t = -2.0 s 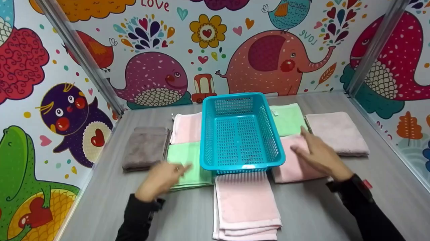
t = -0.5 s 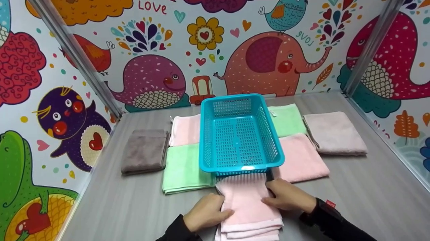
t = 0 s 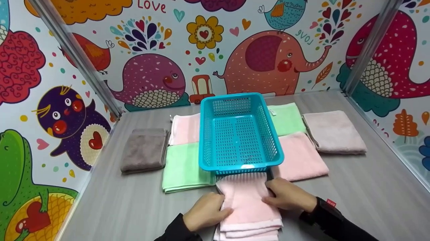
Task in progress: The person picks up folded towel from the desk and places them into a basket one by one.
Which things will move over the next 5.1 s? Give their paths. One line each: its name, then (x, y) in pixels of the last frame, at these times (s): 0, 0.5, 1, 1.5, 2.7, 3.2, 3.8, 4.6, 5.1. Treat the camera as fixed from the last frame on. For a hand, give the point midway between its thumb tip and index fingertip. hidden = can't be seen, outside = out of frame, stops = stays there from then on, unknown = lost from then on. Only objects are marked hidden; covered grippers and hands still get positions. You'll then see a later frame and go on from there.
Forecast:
pink folded towel with white edges: (247, 204) (248, 200) (243, 151) (236, 114) (236, 128) stops
left hand: (227, 213) (226, 208) (220, 160) (217, 121) (221, 124) (222, 140) (221, 138) (228, 121) (212, 126)
right hand: (267, 201) (273, 201) (267, 152) (255, 113) (250, 122) (247, 121) (248, 123) (243, 123) (251, 110)

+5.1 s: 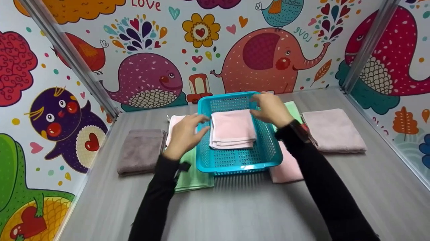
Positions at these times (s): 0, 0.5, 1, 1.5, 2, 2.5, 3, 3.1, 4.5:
green folded towel: (192, 174) (192, 174) (192, 174) (188, 169) (187, 166) (185, 162) (184, 150) (186, 148) (235, 129)
left hand: (209, 127) (181, 156) (175, 161) (180, 164) (184, 159) (181, 153) (174, 144) (176, 143) (220, 119)
right hand: (249, 110) (267, 121) (267, 123) (267, 123) (267, 123) (267, 123) (268, 123) (267, 122) (243, 120)

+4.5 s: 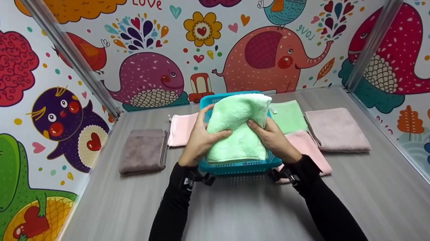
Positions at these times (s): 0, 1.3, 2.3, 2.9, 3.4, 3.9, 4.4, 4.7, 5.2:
green folded towel: (238, 129) (240, 128) (242, 125) (235, 96) (233, 113) (234, 121) (234, 124) stops
left hand: (222, 119) (227, 128) (223, 123) (218, 98) (219, 114) (219, 122) (220, 123) (222, 125) (226, 130)
right hand: (245, 119) (257, 118) (258, 116) (253, 91) (249, 103) (249, 112) (250, 113) (249, 113) (250, 122)

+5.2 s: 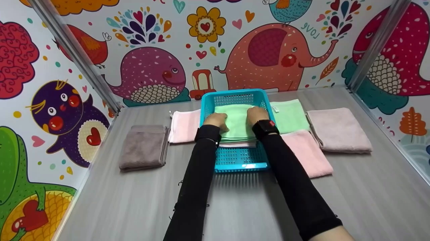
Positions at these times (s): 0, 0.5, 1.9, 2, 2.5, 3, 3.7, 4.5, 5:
pink folded towel: (184, 126) (184, 126) (184, 126) (184, 126) (184, 126) (184, 126) (185, 127) (189, 177) (189, 185)
left hand: (227, 128) (228, 126) (207, 144) (208, 145) (207, 145) (194, 137) (196, 142) (198, 184) (184, 182)
right hand: (252, 120) (252, 120) (269, 116) (270, 118) (269, 123) stops

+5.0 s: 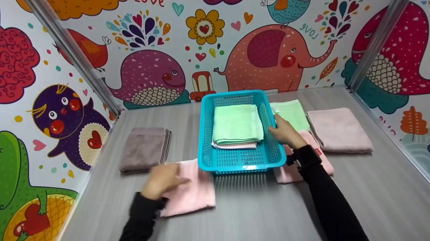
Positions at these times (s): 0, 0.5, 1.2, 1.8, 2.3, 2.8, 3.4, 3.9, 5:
pink folded towel: (189, 187) (193, 187) (180, 174) (181, 146) (223, 131) (239, 133) (243, 127) (242, 117) (237, 120)
left hand: (185, 184) (184, 189) (183, 169) (182, 145) (219, 128) (234, 128) (234, 124) (222, 114) (222, 122)
right hand: (270, 124) (270, 123) (270, 124) (270, 123) (270, 123) (275, 111) (261, 105) (253, 114) (248, 117)

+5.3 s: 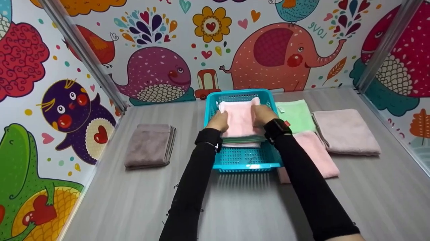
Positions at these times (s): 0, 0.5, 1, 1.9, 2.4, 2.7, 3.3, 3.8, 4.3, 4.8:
gray-brown folded towel: (150, 146) (150, 146) (150, 146) (150, 146) (150, 146) (153, 144) (177, 144) (183, 143) (179, 128) (181, 114)
left hand: (226, 121) (230, 122) (230, 123) (198, 117) (146, 136) (139, 145) (166, 143) (173, 141) (169, 125) (171, 111)
right hand: (256, 124) (255, 126) (255, 127) (272, 108) (274, 117) stops

